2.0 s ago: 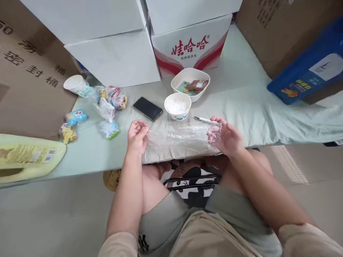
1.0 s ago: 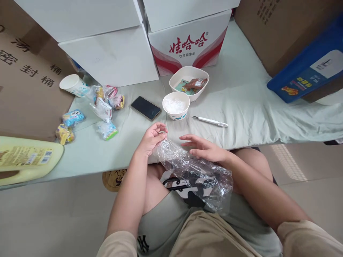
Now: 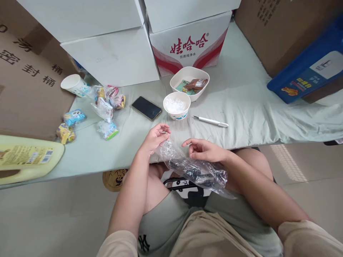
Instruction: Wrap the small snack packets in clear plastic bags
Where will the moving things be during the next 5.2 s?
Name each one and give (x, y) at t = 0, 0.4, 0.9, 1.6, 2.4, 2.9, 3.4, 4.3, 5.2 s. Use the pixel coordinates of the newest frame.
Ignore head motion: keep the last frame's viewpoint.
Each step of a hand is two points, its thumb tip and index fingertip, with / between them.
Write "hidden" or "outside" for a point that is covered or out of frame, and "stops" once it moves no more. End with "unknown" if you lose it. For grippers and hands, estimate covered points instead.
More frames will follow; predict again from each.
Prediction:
clear plastic bag: (193, 168) (194, 170) (195, 168) (193, 166) (192, 164) (192, 164) (193, 165) (194, 170) (189, 149)
left hand: (172, 135)/(168, 129) (172, 135)/(169, 129) (173, 136)/(171, 130) (175, 137)/(173, 132) (173, 136)/(173, 132) (174, 136)/(173, 132) (175, 137)/(173, 133) (172, 136)/(168, 130) (177, 140)/(182, 131)
right hand: (188, 157)/(182, 148) (190, 160)/(181, 150) (189, 158)/(181, 150) (188, 159)/(181, 153) (188, 158)/(181, 152) (187, 157)/(181, 152) (187, 157)/(181, 152) (189, 162)/(179, 144) (190, 138)/(191, 139)

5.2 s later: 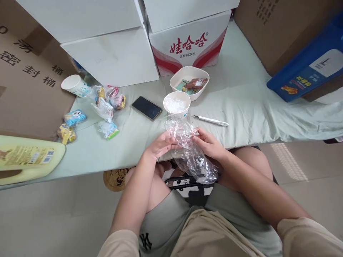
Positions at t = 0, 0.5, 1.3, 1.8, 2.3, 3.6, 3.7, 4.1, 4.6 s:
clear plastic bag: (189, 148) (185, 140) (185, 140) (185, 141) (185, 140) (184, 140) (185, 140) (187, 138) (187, 149)
left hand: (177, 139)/(182, 130) (173, 131)/(175, 128) (180, 137)/(180, 131) (181, 138)/(180, 134) (182, 137)/(181, 132) (183, 138)/(180, 136) (180, 136)/(175, 132) (182, 142)/(180, 125) (177, 137)/(171, 140)
right hand: (190, 138)/(191, 138) (188, 139)/(197, 140) (189, 140)/(193, 140) (188, 143)/(192, 143) (188, 143)/(191, 142) (189, 141)/(190, 141) (191, 138)/(190, 139) (196, 135)/(189, 131) (202, 129)/(195, 128)

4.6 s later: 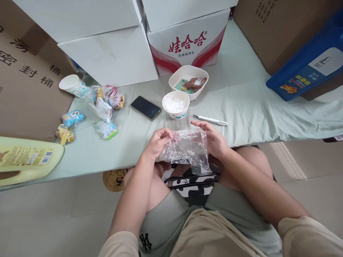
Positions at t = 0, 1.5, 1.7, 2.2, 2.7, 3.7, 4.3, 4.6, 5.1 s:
clear plastic bag: (186, 148) (182, 143) (182, 143) (184, 144) (184, 143) (181, 141) (184, 144) (186, 139) (188, 132)
left hand: (177, 137)/(170, 140) (175, 134)/(172, 132) (175, 134)/(172, 132) (176, 134)/(173, 133) (175, 135)/(174, 134) (172, 134)/(170, 131) (160, 135)/(162, 137) (169, 137)/(166, 131) (184, 141)/(181, 128)
right hand: (202, 129)/(194, 128) (192, 137)/(193, 138) (191, 137)/(192, 139) (192, 138)/(192, 137) (192, 137)/(192, 138) (193, 137)/(193, 132) (203, 130)/(198, 135) (195, 135)/(197, 126) (194, 137)/(196, 135)

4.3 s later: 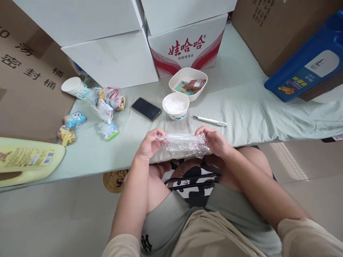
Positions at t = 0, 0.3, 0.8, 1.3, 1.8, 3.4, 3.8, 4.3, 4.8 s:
clear plastic bag: (184, 144) (186, 139) (188, 133) (186, 138) (186, 139) hidden hidden (169, 103) (169, 103)
left hand: (160, 135)/(162, 138) (169, 138)/(166, 132) (183, 142)/(181, 128) (186, 142)/(183, 137) (187, 141)/(179, 139) (171, 87)/(172, 86) (176, 111)/(176, 111) (160, 86)/(162, 87) unknown
right hand: (203, 131)/(197, 136) (194, 135)/(197, 127) (193, 138)/(196, 136) (188, 141)/(189, 131) (194, 131)/(197, 135) (186, 125)/(188, 131) (187, 126)/(189, 131) (187, 127)/(188, 132) (187, 131)/(190, 137)

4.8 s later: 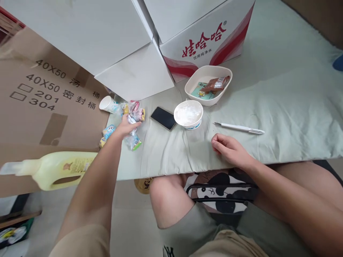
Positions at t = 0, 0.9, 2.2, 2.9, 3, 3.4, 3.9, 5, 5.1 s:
plastic-wrapped silvery white snack packet: hidden (170, 131) (198, 133) (198, 133) (198, 134) (200, 135) (199, 135) (201, 137) (201, 138)
white pen-shaped craft knife: (240, 128) (240, 128) (229, 134) (217, 139) stops
right hand: (210, 142)/(215, 148) (211, 147)/(211, 147) (233, 132)/(227, 131) (222, 143)/(211, 140) (222, 143)/(211, 140) (222, 144)/(211, 142) (223, 143)/(211, 139) (219, 145)/(215, 142) (219, 145)/(215, 143)

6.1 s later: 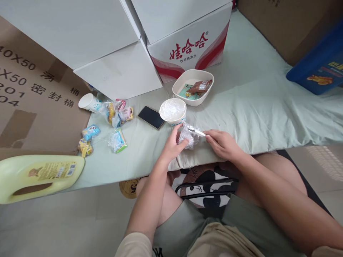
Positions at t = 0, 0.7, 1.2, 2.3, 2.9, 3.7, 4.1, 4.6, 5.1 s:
plastic-wrapped silvery white snack packet: (187, 136) (186, 133) (181, 131) (191, 137) (190, 135) (191, 139) (190, 139) (193, 143) (195, 142)
white pen-shaped craft knife: (201, 133) (202, 138) (202, 135) (213, 122) stops
left hand: (189, 138)/(183, 124) (188, 137)/(181, 123) (177, 134)/(172, 120) (192, 141)/(185, 125) (190, 140)/(185, 126) (191, 141)/(191, 128) (191, 141)/(191, 130) (189, 139)/(191, 135) (187, 138)/(191, 133)
right hand: (205, 136)/(199, 138) (205, 138)/(200, 141) (206, 136)/(201, 139) (209, 136)/(202, 134) (205, 141)/(198, 136) (203, 143)/(197, 139) (203, 143)/(197, 139) (203, 142)/(195, 138) (206, 143)/(200, 141)

